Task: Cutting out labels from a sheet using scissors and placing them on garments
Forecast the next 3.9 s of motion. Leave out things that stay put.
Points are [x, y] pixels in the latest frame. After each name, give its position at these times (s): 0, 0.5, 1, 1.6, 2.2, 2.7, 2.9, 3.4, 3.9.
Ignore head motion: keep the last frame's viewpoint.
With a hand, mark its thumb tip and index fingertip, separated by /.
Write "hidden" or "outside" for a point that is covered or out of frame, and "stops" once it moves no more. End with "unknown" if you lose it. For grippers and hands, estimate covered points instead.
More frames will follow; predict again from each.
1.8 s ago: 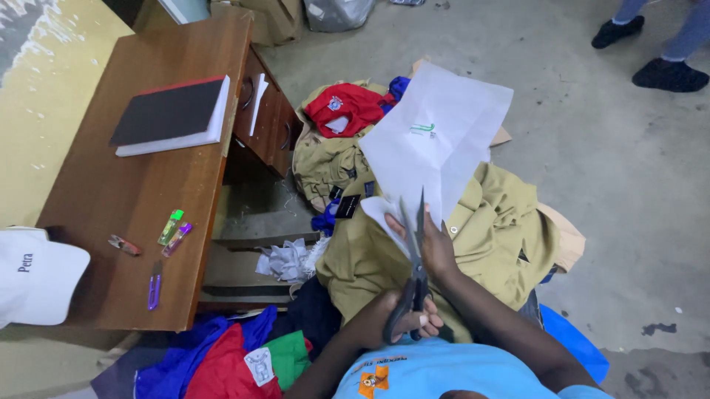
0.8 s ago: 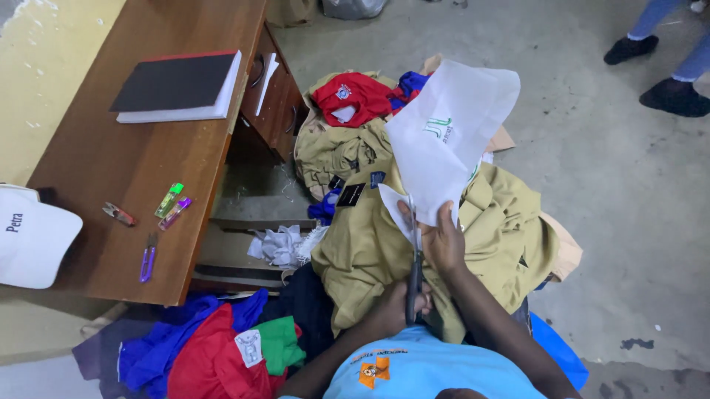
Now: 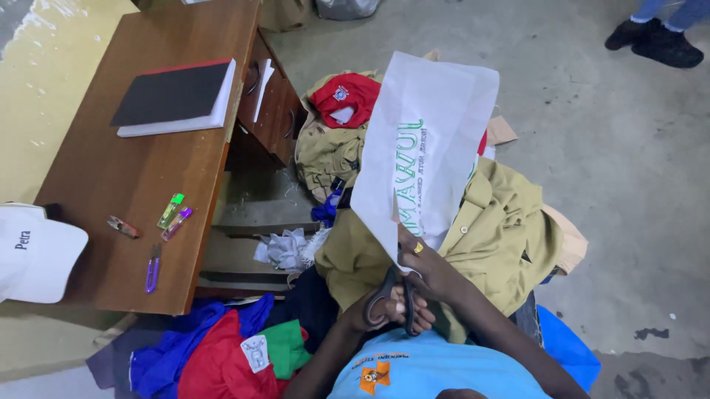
black-handled scissors: [398, 272] [403, 280] [406, 265] [404, 274] [405, 269] [404, 247] [409, 242] [397, 215] [384, 194]
white backing sheet: [425, 150] [423, 154] [446, 165] [461, 169] [463, 166] [455, 169] [457, 174] [444, 181] [427, 191]
khaki embroidered shirt: [449, 244] [447, 244] [423, 242] [423, 241] [426, 238] [427, 237] [426, 238] [435, 238] [441, 239]
left hand: [404, 310]/[424, 304] [404, 319]/[426, 315] [402, 296]/[395, 292] [410, 315]/[409, 320] [413, 311]/[410, 317] [416, 288]/[423, 290] [409, 282]/[425, 288] [405, 253]/[415, 252] [396, 229]/[409, 229]
right hand: [404, 268]/[404, 268] [417, 271]/[404, 261] [458, 261]/[456, 219] [440, 254]/[438, 245] [440, 264]/[439, 266] [437, 281]/[442, 289] [442, 281]/[449, 289] [441, 286]/[451, 290] [441, 286]/[457, 294]

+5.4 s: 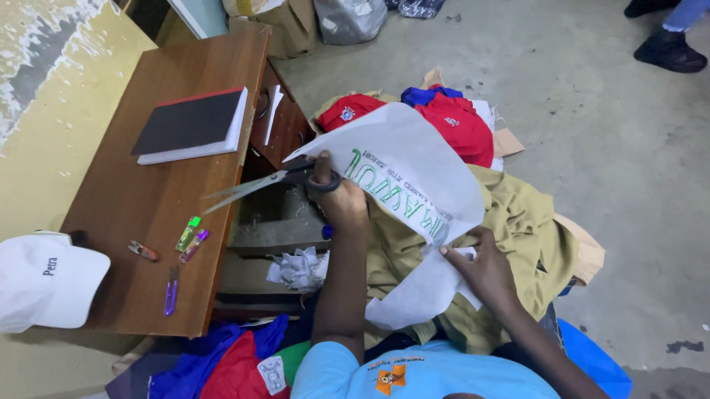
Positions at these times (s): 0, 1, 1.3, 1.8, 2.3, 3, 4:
black-handled scissors: [283, 177] [344, 237] [337, 240] [399, 244] [430, 271] [420, 269] [387, 268]
white backing sheet: [416, 183] [450, 192] [445, 202] [491, 196] [509, 185] [493, 211] [490, 238]
khaki embroidered shirt: [455, 244] [442, 270] [440, 276] [463, 257] [444, 244] [429, 234] [432, 234]
left hand: [328, 143]/[320, 154] [387, 253]/[378, 230] [388, 252]/[378, 235] [422, 251]/[405, 231] [434, 305]/[426, 298] [419, 305]/[408, 298] [351, 269]/[348, 271]
right hand: [437, 250]/[466, 238] [560, 168]/[564, 158] [561, 222]/[554, 184] [423, 259]/[421, 226] [470, 216]/[474, 213] [434, 240]/[447, 234] [492, 232]/[497, 236]

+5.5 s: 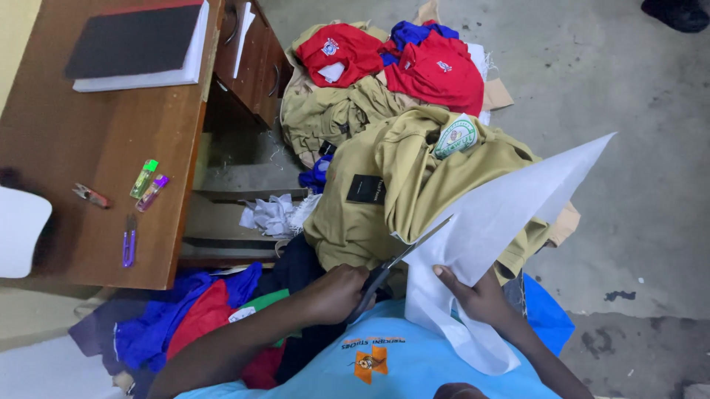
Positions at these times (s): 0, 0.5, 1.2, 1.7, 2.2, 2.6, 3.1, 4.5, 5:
black-handled scissors: [390, 264] [402, 259] [406, 241] [415, 251] [408, 255] [410, 244] [415, 239] [424, 247] [428, 237]
white backing sheet: [488, 227] [494, 229] [498, 213] [501, 213] [491, 226] [469, 224] [474, 234] [492, 253] [501, 253]
khaki embroidered shirt: [416, 194] [422, 191] [430, 188] [425, 190] [417, 191] [413, 191] [419, 189] [425, 199] [429, 192]
left hand: [372, 294]/[364, 289] [396, 286]/[376, 290] [374, 268]/[375, 260] [393, 284]/[385, 274] [399, 286]/[391, 283] [402, 282]/[405, 282] [404, 258]/[403, 255] [393, 268]/[391, 257] [406, 261]/[393, 258]
right hand: [438, 273]/[440, 255] [436, 277]/[438, 272] [479, 256]/[482, 226] [443, 244]/[460, 226] [428, 253]/[466, 232] [438, 246]/[471, 222] [454, 233]/[475, 205] [471, 247]/[470, 238] [494, 255]/[504, 227]

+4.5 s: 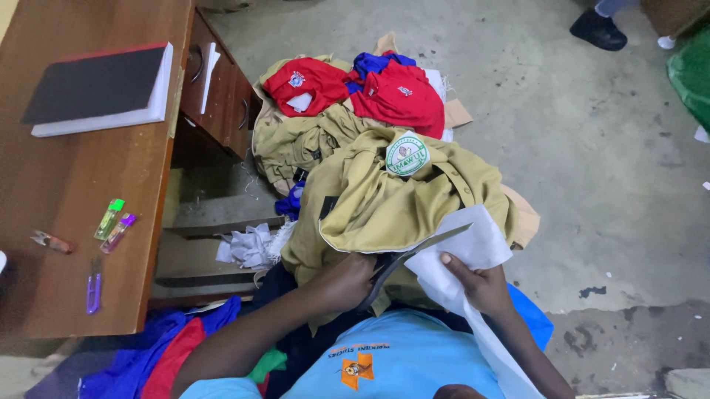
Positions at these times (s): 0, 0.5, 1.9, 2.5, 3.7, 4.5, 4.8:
black-handled scissors: [399, 258] [402, 248] [418, 207] [390, 213] [371, 281] [377, 258] [370, 265]
white backing sheet: [460, 255] [470, 255] [497, 273] [492, 316] [441, 243] [412, 280] [398, 281]
khaki embroidered shirt: [394, 211] [397, 204] [380, 221] [391, 225] [390, 216] [386, 212] [386, 211]
left hand: [371, 282]/[369, 271] [383, 274]/[371, 272] [441, 242]/[442, 238] [429, 250]/[416, 244] [361, 316]/[359, 307] [360, 291]/[356, 284] [372, 296]/[363, 284]
right hand: [441, 252]/[439, 243] [464, 258]/[470, 231] [489, 232]/[479, 232] [452, 275]/[443, 229] [442, 215]/[445, 202] [409, 253]/[432, 273] [393, 263]/[393, 252]

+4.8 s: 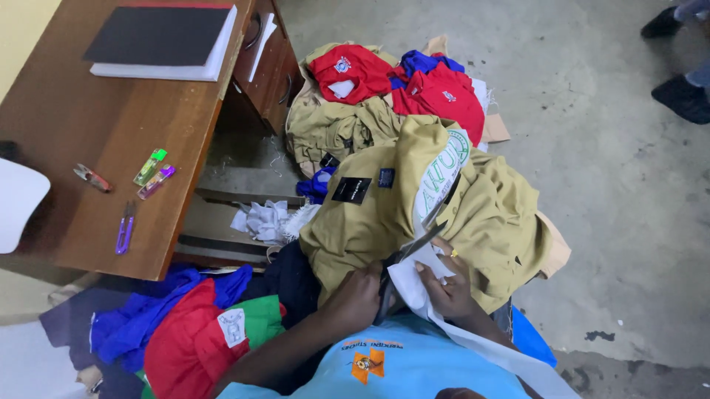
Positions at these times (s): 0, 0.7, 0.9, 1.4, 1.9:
black-handled scissors: [396, 260] [394, 189] [383, 168] outside [398, 254]
white backing sheet: [424, 283] [466, 297] [466, 303] [482, 287] [452, 269]
khaki embroidered shirt: [422, 211] [425, 204] [425, 203] [138, 339] [166, 331]
left hand: [392, 292]/[384, 278] [433, 226]/[420, 175] [401, 190]/[390, 181] outside [389, 250]/[411, 261]
right hand: [422, 264]/[423, 253] [466, 262]/[460, 269] [471, 267]/[465, 276] [487, 252]/[480, 254] [474, 204]/[464, 225]

